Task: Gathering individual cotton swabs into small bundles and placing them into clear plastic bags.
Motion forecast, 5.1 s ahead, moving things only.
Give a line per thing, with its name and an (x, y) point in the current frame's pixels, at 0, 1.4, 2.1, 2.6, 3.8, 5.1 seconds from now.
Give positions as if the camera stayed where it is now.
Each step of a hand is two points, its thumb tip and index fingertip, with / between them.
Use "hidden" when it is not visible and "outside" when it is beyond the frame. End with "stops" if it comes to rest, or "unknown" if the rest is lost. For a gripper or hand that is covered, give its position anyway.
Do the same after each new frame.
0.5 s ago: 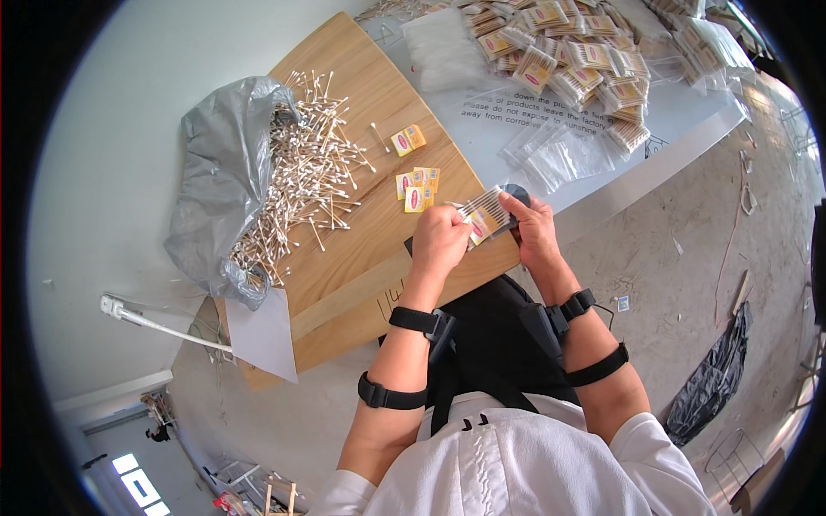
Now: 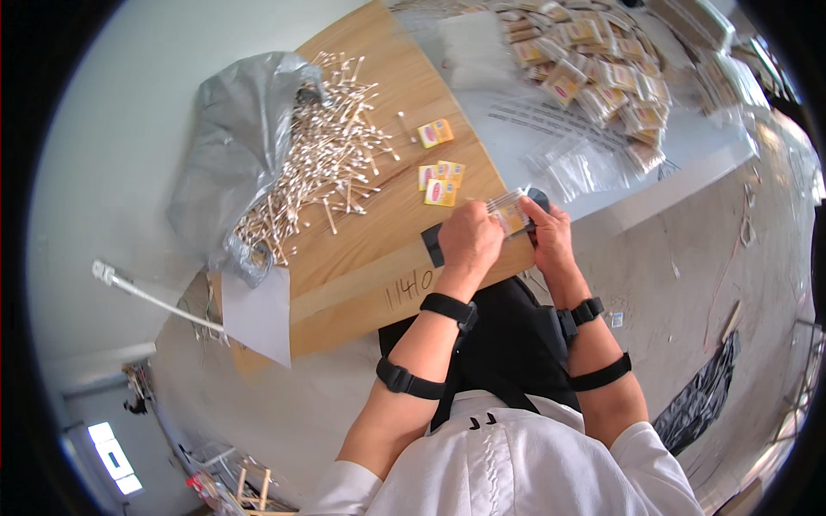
small bundle of cotton swabs: hidden (377, 187) (391, 234) (397, 231) (395, 238) (398, 241)
left hand: (494, 217)/(484, 222) (365, 278)/(360, 279) (390, 266)/(360, 237) (398, 269)/(370, 242) (411, 267)/(387, 247) (415, 268)/(388, 248)
right hand: (525, 197)/(522, 199) (385, 195)/(393, 185) (409, 230)/(414, 228) stops

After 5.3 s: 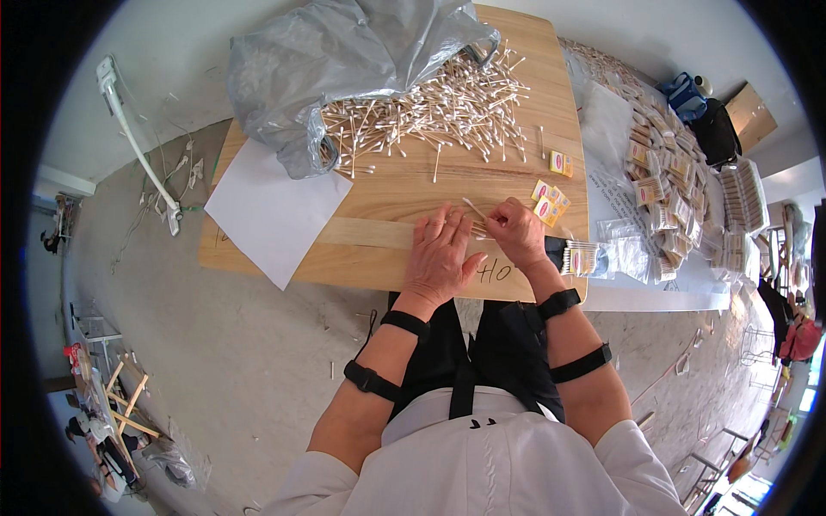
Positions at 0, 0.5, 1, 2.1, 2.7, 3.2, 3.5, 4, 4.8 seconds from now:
pinch of a few cotton swabs: hidden hidden hidden (488, 183) (475, 225) hidden hidden hidden hidden
left hand: (482, 256)/(467, 221) (481, 255)/(469, 214) (477, 260)/(465, 218) (480, 258)/(465, 215) (479, 251)/(457, 205) (479, 254)/(460, 212) stops
right hand: (490, 220)/(494, 220) (487, 222)/(491, 222) (432, 172)/(450, 172) (499, 203)/(503, 204) (489, 228)/(493, 229) (498, 158)/(519, 152) (505, 143)/(512, 150) (512, 152)/(518, 162) (512, 225)/(513, 217)

